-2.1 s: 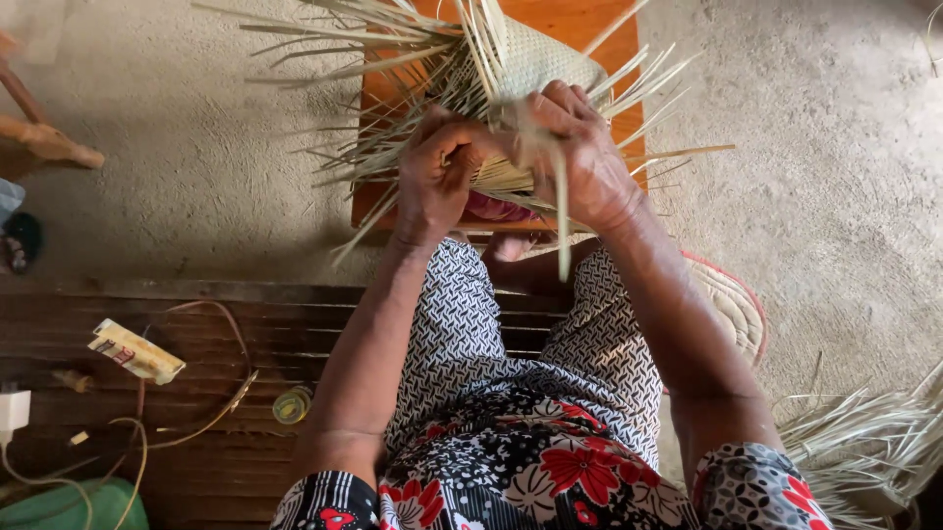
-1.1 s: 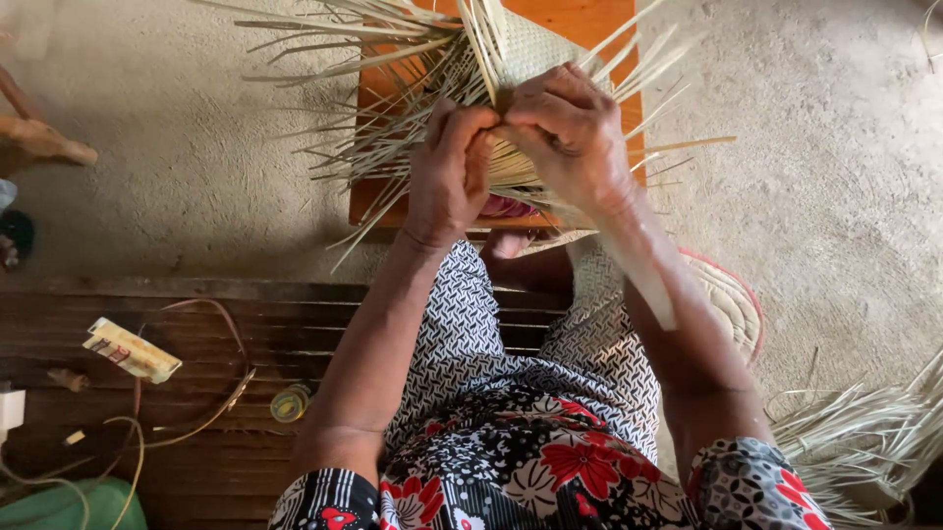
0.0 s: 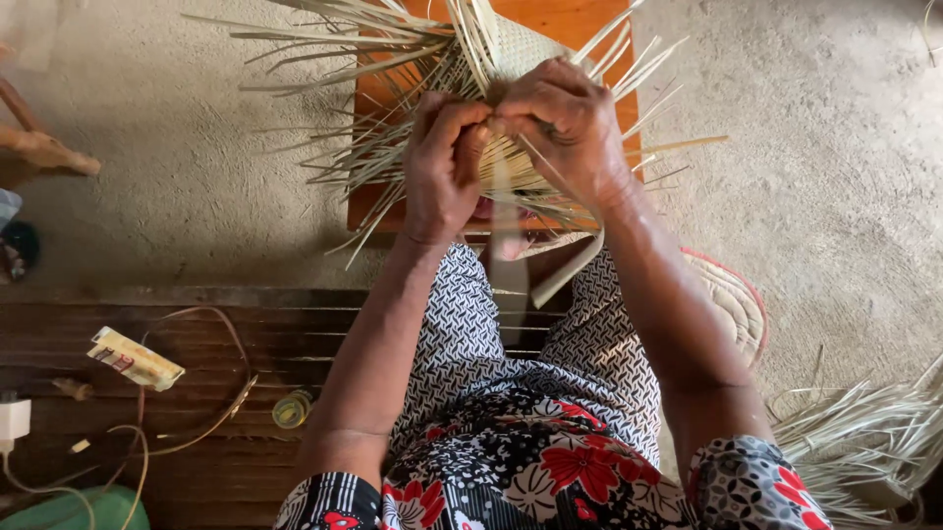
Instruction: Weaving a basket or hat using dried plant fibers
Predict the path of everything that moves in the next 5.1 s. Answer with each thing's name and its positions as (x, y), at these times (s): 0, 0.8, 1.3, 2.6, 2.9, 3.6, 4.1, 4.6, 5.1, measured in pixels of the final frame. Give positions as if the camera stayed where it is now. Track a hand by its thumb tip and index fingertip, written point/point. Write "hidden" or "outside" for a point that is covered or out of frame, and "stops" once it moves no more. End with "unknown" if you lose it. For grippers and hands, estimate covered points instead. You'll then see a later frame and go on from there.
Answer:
left hand: (480, 127)/(485, 117) (485, 119)/(491, 116) (486, 119)/(480, 115) (489, 119)/(490, 118) (488, 106)/(484, 103) (500, 106)/(491, 95) (496, 85)/(480, 74) (495, 91)/(489, 81) (497, 82)/(490, 95)
right hand: (490, 112)/(499, 108) (503, 101)/(497, 101) (559, 79)/(565, 80) (517, 93)/(511, 87) (597, 77)/(589, 63) (511, 64)/(501, 67) (557, 51)/(553, 38) (530, 66)/(488, 50) (541, 66)/(528, 64)

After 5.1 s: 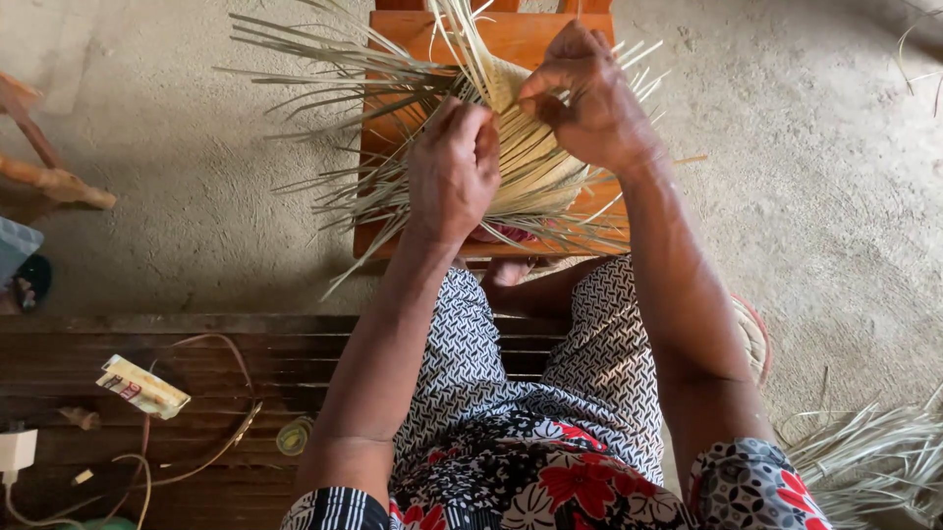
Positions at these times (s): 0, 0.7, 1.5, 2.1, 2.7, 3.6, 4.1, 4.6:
left hand: (492, 120)/(485, 132) (487, 120)/(486, 108) (488, 113)/(482, 109) (488, 116)/(487, 103) (495, 105)/(490, 111) (495, 107)/(496, 99) (488, 97)/(487, 86) (490, 98)/(497, 95)
right hand: (532, 105)/(520, 103) (494, 112)/(485, 106) (525, 91)/(515, 86) (504, 103)/(490, 106) (537, 90)/(523, 92) (509, 81)/(512, 83) (500, 83)/(501, 75) (505, 74)/(502, 74)

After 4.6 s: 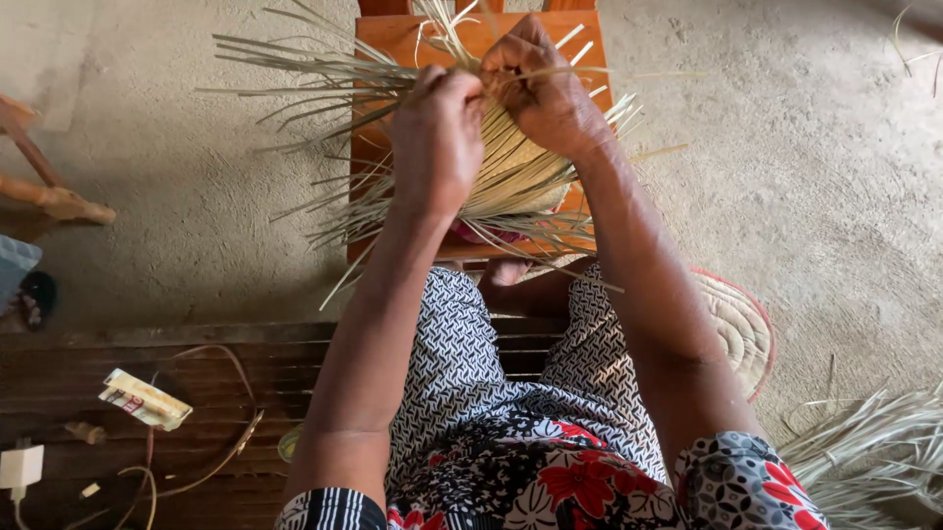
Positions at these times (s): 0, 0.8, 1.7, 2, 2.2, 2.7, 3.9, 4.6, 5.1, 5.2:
left hand: (474, 100)/(479, 97) (485, 86)/(476, 79) (477, 87)/(470, 84) (477, 75)/(462, 82) (475, 77)/(472, 85) (476, 94)/(475, 76) (470, 73)/(453, 57) (465, 64)/(463, 69) (480, 73)/(478, 71) (474, 72)/(471, 68)
right hand: (487, 76)/(484, 75) (489, 82)/(466, 76) (495, 67)/(498, 79) (494, 65)/(489, 48) (499, 79)/(489, 78) (484, 66)/(482, 69) (485, 59)/(485, 71) (485, 57)/(494, 49) (492, 69)/(472, 52) (493, 67)/(481, 58)

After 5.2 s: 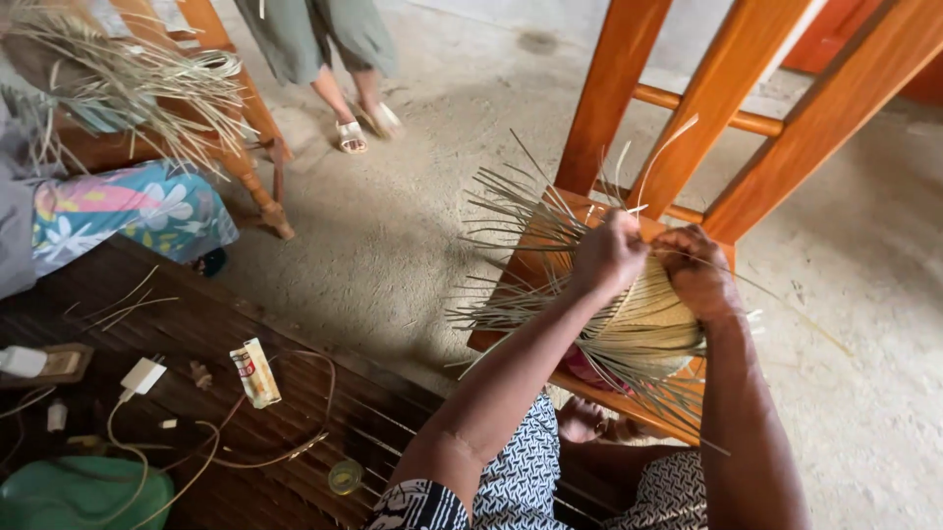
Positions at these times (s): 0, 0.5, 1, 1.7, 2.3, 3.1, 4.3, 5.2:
left hand: (644, 248)/(640, 245) (644, 248)/(635, 255) (646, 247)/(647, 242) (649, 246)/(637, 253) (645, 244)/(641, 248) (647, 241)/(647, 244) (656, 237)/(633, 231) (626, 320)/(623, 289)
right hand: (657, 250)/(651, 242) (657, 245)/(660, 249) (663, 253)/(659, 240) (664, 247)/(659, 255) (658, 251)/(654, 241) (662, 249)/(665, 264) (717, 298)/(703, 289) (698, 346)/(707, 307)

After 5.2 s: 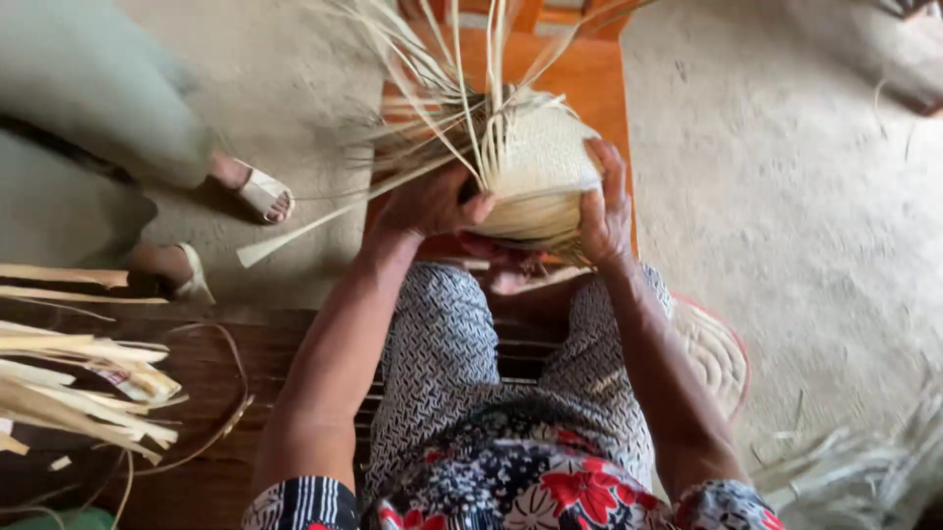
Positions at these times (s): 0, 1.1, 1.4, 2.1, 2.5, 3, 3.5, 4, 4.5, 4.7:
left hand: (510, 189)/(499, 150) (474, 197)/(482, 197) (482, 204)/(483, 187) (478, 193)/(486, 188) (485, 194)/(486, 183) (488, 187)/(482, 170) (487, 186)/(491, 181) (490, 188)/(490, 173) (491, 176)/(488, 165) (491, 180)/(490, 175)
right hand: (593, 189)/(595, 140) (488, 205)/(475, 199) (507, 173)/(503, 179) (488, 191)/(497, 181) (508, 165)/(505, 168) (537, 166)/(532, 173) (493, 184)/(492, 191) (514, 159)/(512, 162) (532, 153)/(531, 145) (503, 173)/(499, 176)

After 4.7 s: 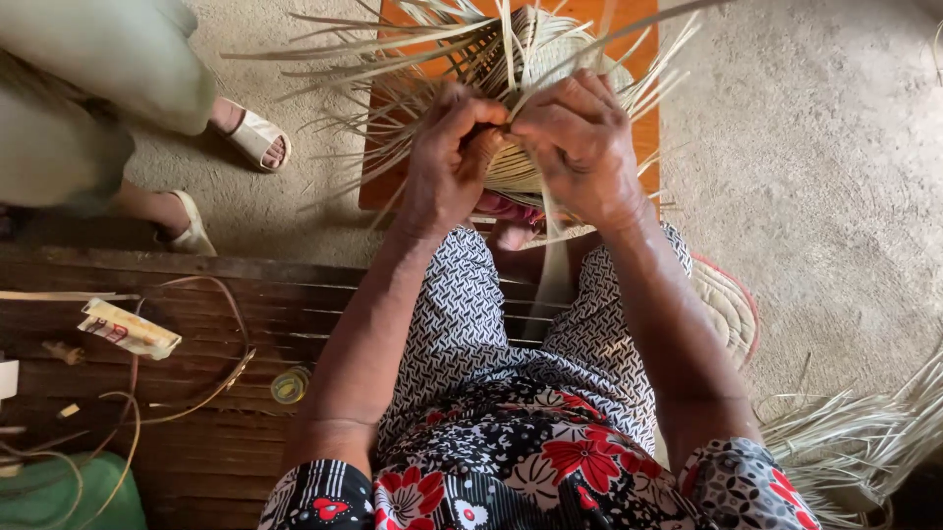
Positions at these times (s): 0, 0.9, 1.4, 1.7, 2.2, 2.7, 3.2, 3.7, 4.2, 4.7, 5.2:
left hand: (503, 129)/(501, 123) (513, 126)/(505, 130) (510, 115)/(508, 118) (504, 108)/(498, 116) (510, 111)/(512, 103) (510, 109)/(508, 109) (518, 105)/(506, 108) (518, 106)/(514, 104) (527, 105)/(516, 100) (524, 93)/(518, 78) (525, 103)/(520, 75)
right hand: (517, 121)/(512, 125) (550, 95)/(542, 99) (626, 90)/(618, 85) (633, 94)/(636, 89) (512, 107)/(522, 84) (524, 92)/(504, 95) (568, 88)/(564, 95) (520, 105)/(526, 102) (539, 68)/(553, 75) (543, 72)/(545, 65) (541, 66)/(546, 75)

